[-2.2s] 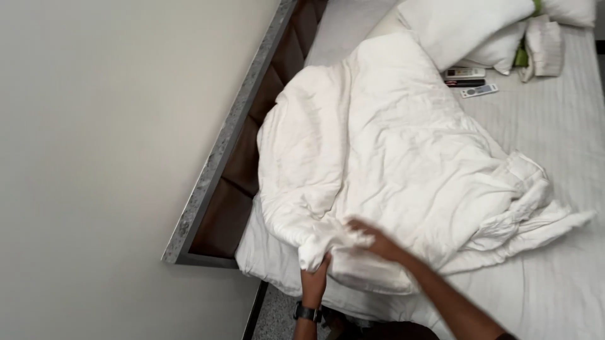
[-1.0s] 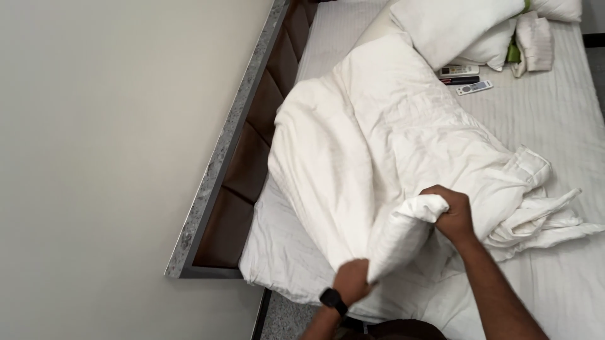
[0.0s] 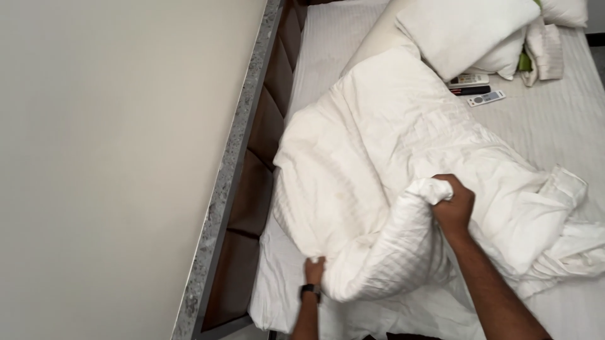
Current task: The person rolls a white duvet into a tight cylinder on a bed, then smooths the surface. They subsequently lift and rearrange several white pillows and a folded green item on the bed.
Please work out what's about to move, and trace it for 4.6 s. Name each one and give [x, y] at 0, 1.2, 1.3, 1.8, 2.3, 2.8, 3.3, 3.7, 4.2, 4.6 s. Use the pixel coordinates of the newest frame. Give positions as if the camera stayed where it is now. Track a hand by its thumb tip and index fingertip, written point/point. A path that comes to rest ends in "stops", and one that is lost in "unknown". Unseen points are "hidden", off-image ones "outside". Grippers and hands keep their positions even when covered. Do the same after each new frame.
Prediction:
white duvet: [406, 184] [407, 170] [411, 170] [416, 174] [382, 155] [396, 179] [402, 205] [406, 209] [394, 211] [405, 215]
left hand: [327, 253]/[317, 256] [362, 211]/[363, 191] [361, 214]/[366, 197] [302, 173]/[305, 181] [152, 134]/[167, 141] [343, 268]/[330, 231] outside/[309, 321] outside outside outside
right hand: [426, 189]/[428, 181] [416, 181]/[418, 174] [414, 183]/[416, 176] [418, 190]/[419, 182] [433, 199]/[435, 191] [346, 256]/[343, 246] [392, 329]/[375, 300] [429, 320]/[427, 298] [456, 310]/[450, 287] [469, 279]/[471, 267]

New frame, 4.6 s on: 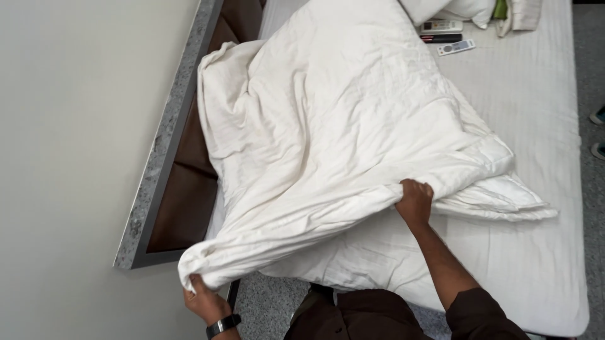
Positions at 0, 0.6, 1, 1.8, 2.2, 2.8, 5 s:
white duvet: [345, 132] [338, 134] [346, 133] [349, 139] [347, 147] [338, 133] [323, 164]
left hand: [196, 272]/[195, 265] [206, 282]/[203, 274] [208, 289]/[208, 283] [205, 289]/[206, 284] unknown
right hand: [400, 198]/[404, 187] [451, 203]/[470, 223] [441, 194]/[467, 225] [469, 195]/[493, 189] [489, 211]/[514, 202] [463, 105]/[490, 92] [400, 190]/[412, 201]

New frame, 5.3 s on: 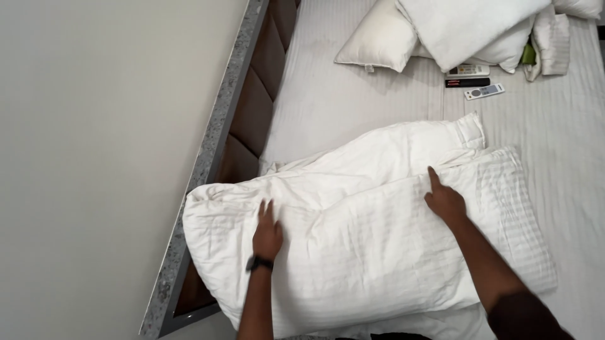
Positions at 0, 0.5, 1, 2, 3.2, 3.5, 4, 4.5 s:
white duvet: [364, 236] [355, 228] [366, 205] [370, 210] [354, 225] [369, 227] [360, 217] [362, 220]
left hand: [271, 223]/[265, 204] [256, 210]/[252, 206] [280, 178]/[256, 167] [262, 214]/[246, 221] [243, 253]/[231, 243] [243, 239]/[234, 230] [250, 225]/[236, 205] [262, 224]/[259, 211]
right hand: [427, 196]/[434, 171] [432, 169]/[434, 163] [387, 145]/[400, 122] [375, 174]/[384, 156] [459, 204]/[476, 206] [497, 225]/[512, 232] [461, 181]/[476, 152] [443, 176]/[447, 162]

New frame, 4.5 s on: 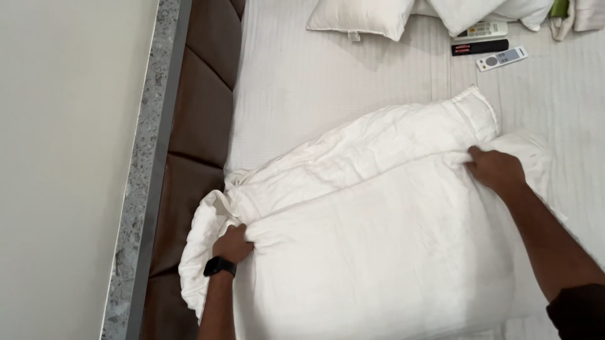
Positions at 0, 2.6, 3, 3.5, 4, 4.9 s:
white duvet: [369, 231] [353, 205] [351, 191] [365, 199] [370, 204] [372, 218]
left hand: [249, 246]/[243, 229] [215, 196]/[209, 193] [157, 199]/[137, 204] [327, 213]/[290, 193] [331, 210]/[296, 188] [325, 230]/[295, 209]
right hand: [464, 169]/[468, 150] [456, 123]/[454, 122] [454, 122]/[454, 121] [442, 124]/[445, 123] [423, 149]/[437, 131] [374, 197]/[388, 172]

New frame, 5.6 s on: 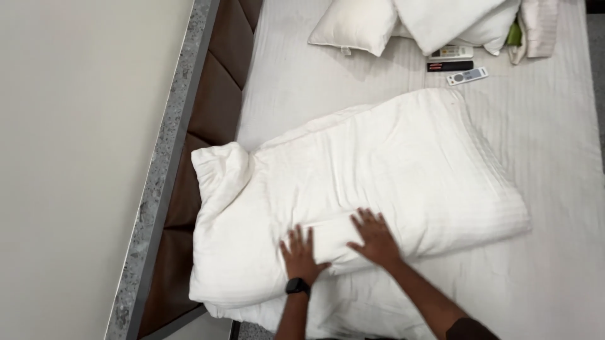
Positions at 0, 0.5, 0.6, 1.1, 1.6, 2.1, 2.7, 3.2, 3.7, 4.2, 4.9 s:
left hand: [329, 268]/[311, 229] [267, 268]/[228, 258] [256, 260]/[221, 254] [242, 265]/[217, 266] [234, 281]/[248, 286] [251, 291]/[249, 293] [221, 274]/[202, 275] [222, 219]/[213, 220] [203, 229]/[190, 233] [233, 243]/[216, 239] [287, 277]/[257, 267]
right hand: [349, 243]/[351, 215] [421, 206]/[441, 188] [420, 211]/[435, 192] [393, 228]/[405, 203] [399, 225]/[406, 202] [341, 234]/[346, 209] [338, 245]/[341, 216] [339, 247]/[345, 219] [338, 247]/[346, 219] [336, 249]/[343, 220] [417, 219]/[437, 195]

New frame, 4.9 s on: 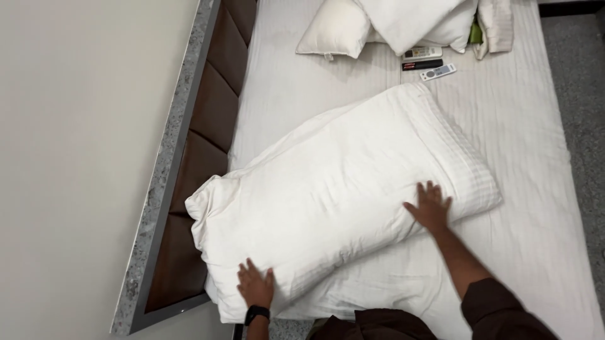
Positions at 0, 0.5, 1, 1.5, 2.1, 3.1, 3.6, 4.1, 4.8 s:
white duvet: [340, 198] [342, 197] [343, 193] [346, 187] [352, 184] [346, 175] [356, 176] [348, 176] [343, 189]
left hand: [276, 268]/[248, 259] [316, 266]/[301, 238] [311, 247]/[284, 231] [316, 248]/[283, 224] [315, 239]/[281, 217] unknown
right hand: [395, 208]/[412, 185] [376, 230]/[378, 200] [384, 208]/[388, 188] [362, 229]/[366, 191] [362, 225]/[370, 191] [299, 215]/[300, 193] [364, 140]/[372, 120] [350, 235]/[345, 211] [393, 224]/[400, 195]

